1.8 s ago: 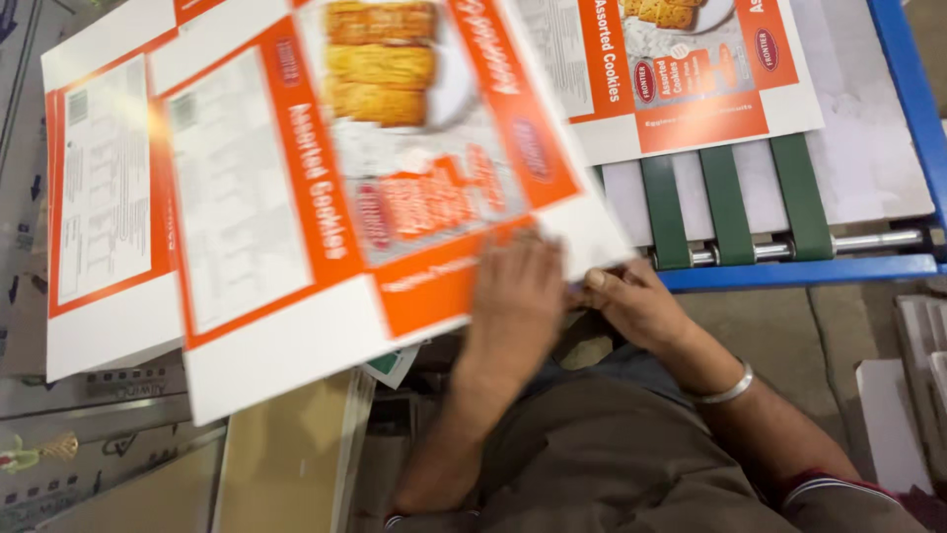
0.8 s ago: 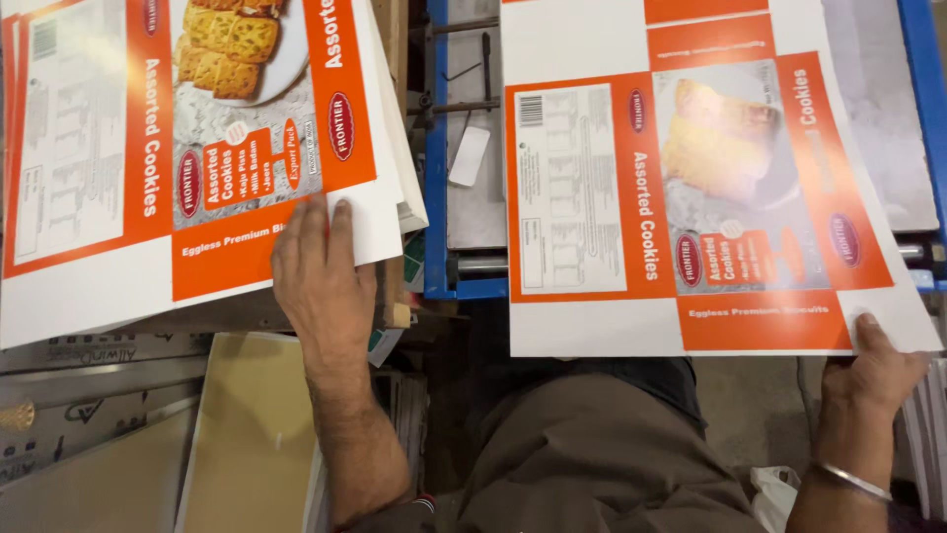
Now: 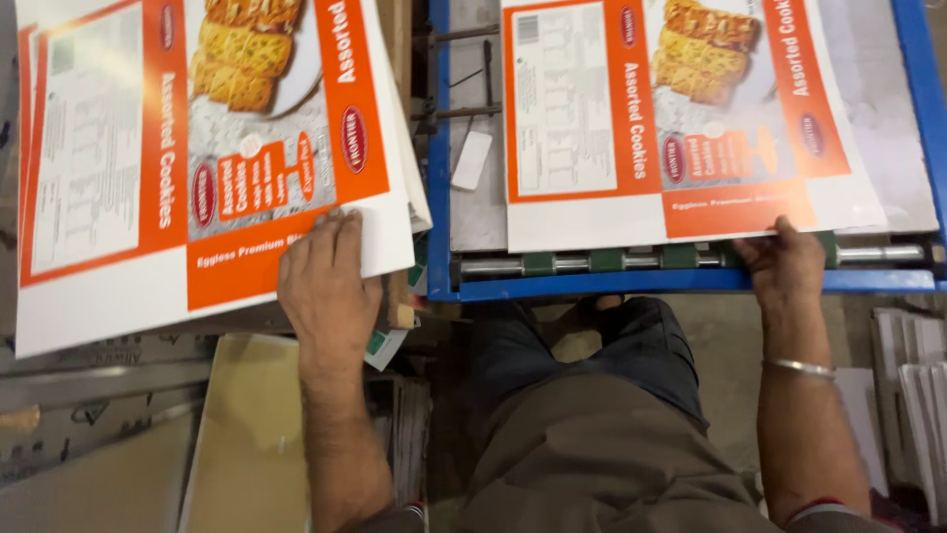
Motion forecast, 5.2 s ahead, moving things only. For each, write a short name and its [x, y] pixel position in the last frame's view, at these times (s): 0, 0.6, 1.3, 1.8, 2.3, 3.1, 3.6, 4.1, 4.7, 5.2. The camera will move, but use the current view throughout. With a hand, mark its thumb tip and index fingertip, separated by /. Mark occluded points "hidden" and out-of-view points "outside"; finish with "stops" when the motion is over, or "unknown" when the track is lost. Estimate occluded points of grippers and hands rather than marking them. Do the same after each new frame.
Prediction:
orange and white printed cookie box sheet: [673, 89] [655, 77] [655, 77] hidden hidden hidden hidden hidden hidden hidden
orange and white printed cookie box sheet: [204, 141] [330, 183] [686, 131] [690, 189] [698, 123] [737, 92] [737, 92] hidden hidden hidden
orange and white printed cookie box sheet: hidden [200, 164] [200, 164] [200, 164] [221, 145] [398, 155] [642, 97] [706, 169] [705, 140] [669, 87]
orange and white printed cookie box sheet: hidden hidden hidden hidden hidden [103, 170] [103, 170] [200, 142] [221, 129] [186, 128]
left hand: [362, 255]/[354, 215] [578, 268]/[560, 210] [415, 206]/[411, 180] [388, 225]/[359, 168] [373, 244]/[367, 216] [585, 289]/[565, 220] [400, 229]/[353, 181] [361, 223]/[349, 204] [360, 244]/[351, 218] [281, 241]/[270, 218]
right hand: [785, 217]/[775, 210] [600, 231]/[583, 197] [859, 240]/[845, 216] [850, 330]/[881, 291] [848, 228]/[866, 208] [625, 244]/[606, 209] [832, 200]/[858, 170] [874, 312]/[904, 273] [860, 240]/[883, 218] [745, 252]/[730, 243]

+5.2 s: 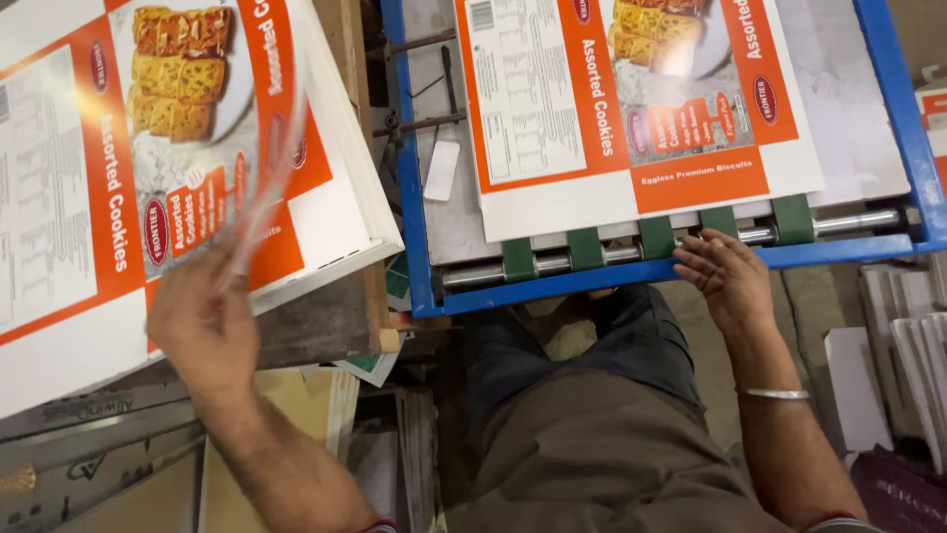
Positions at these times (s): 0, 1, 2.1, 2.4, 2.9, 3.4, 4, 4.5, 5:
orange and white printed cookie box sheet: [133, 170] [619, 117] [664, 122] [662, 103] [662, 103] [662, 103] hidden hidden hidden
orange and white printed cookie box sheet: [323, 192] [323, 192] [158, 162] [150, 171] [291, 210] [572, 121] [642, 157] [654, 99] [621, 75]
orange and white printed cookie box sheet: hidden hidden hidden hidden [24, 228] [24, 228] [147, 158] [163, 138] [149, 164]
left hand: [245, 276]/[231, 253] [364, 252]/[321, 213] [335, 270]/[314, 237] [319, 288]/[302, 245] [498, 289]/[492, 254] [392, 275]/[349, 232] [329, 243]/[316, 221] [334, 249]/[318, 225] [289, 277]/[273, 240]
right hand: [717, 239]/[703, 230] [822, 209]/[853, 179] [786, 217]/[798, 198] [738, 251]/[725, 243] [607, 280]/[578, 257] [771, 205]/[789, 174] [831, 292]/[855, 261] [810, 217]/[829, 192] [717, 248]/[700, 241]

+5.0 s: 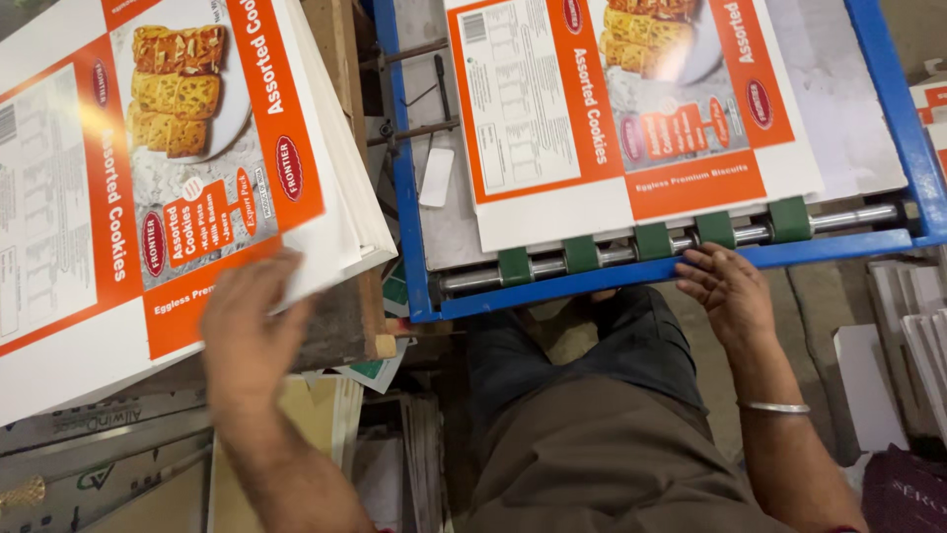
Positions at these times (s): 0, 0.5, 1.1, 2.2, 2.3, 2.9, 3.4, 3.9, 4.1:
orange and white printed cookie box sheet: [148, 185] [139, 212] [549, 131] [661, 107] [651, 91] [624, 63] [624, 63] [624, 63] hidden
orange and white printed cookie box sheet: hidden [329, 228] [329, 228] [155, 172] [156, 169] [160, 200] [424, 170] [657, 125] [652, 160]
orange and white printed cookie box sheet: hidden hidden hidden hidden hidden hidden [100, 196] [136, 189] [132, 189]
left hand: [289, 292]/[272, 256] [279, 273]/[269, 252] [442, 303]/[410, 258] [325, 273]/[319, 245] [328, 276]/[319, 245] [326, 268]/[303, 238] [455, 307]/[418, 252] [318, 265]/[305, 242] [323, 275]/[305, 246]
right hand: [722, 253]/[705, 246] [673, 256]/[649, 243] [749, 201]/[764, 168] [803, 201]/[819, 179] [776, 202]/[784, 186] [662, 240]/[639, 222] [692, 213]/[695, 182] [835, 237]/[861, 206] [837, 279]/[861, 246]

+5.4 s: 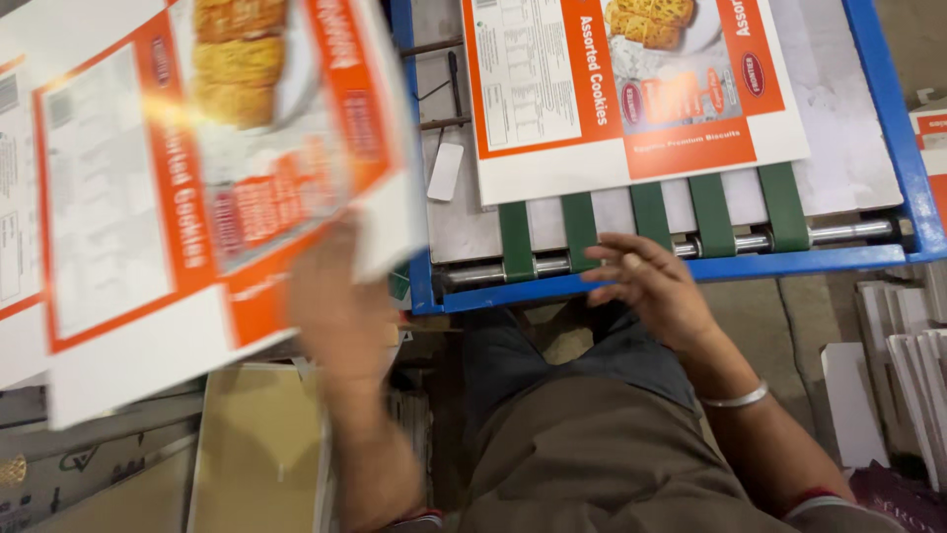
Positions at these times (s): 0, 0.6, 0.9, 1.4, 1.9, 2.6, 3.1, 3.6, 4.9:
orange and white printed cookie box sheet: [207, 170] [568, 125] [669, 111] [659, 166] [643, 109] [648, 77] [648, 77] [648, 77] hidden
orange and white printed cookie box sheet: [18, 207] [18, 207] [18, 207] [163, 157] [171, 159] [344, 179] [605, 95] [659, 173] [620, 64]
orange and white printed cookie box sheet: hidden hidden hidden hidden hidden [41, 210] [41, 210] [155, 150] [122, 180]
left hand: [372, 273]/[362, 223] [401, 270]/[347, 222] [341, 244]/[312, 212] [325, 246]/[308, 235] [337, 251]/[312, 237] [536, 299]/[520, 249] [360, 244]/[305, 203] [336, 250]/[307, 216] [234, 249]/[219, 226]
right hand: [629, 263]/[604, 242] [762, 204]/[779, 171] [825, 216]/[854, 186] [823, 279]/[849, 248] [751, 228]/[749, 215] [583, 270]/[559, 251] [774, 197]/[795, 168] [816, 294]/[847, 266] [697, 248]/[681, 237]

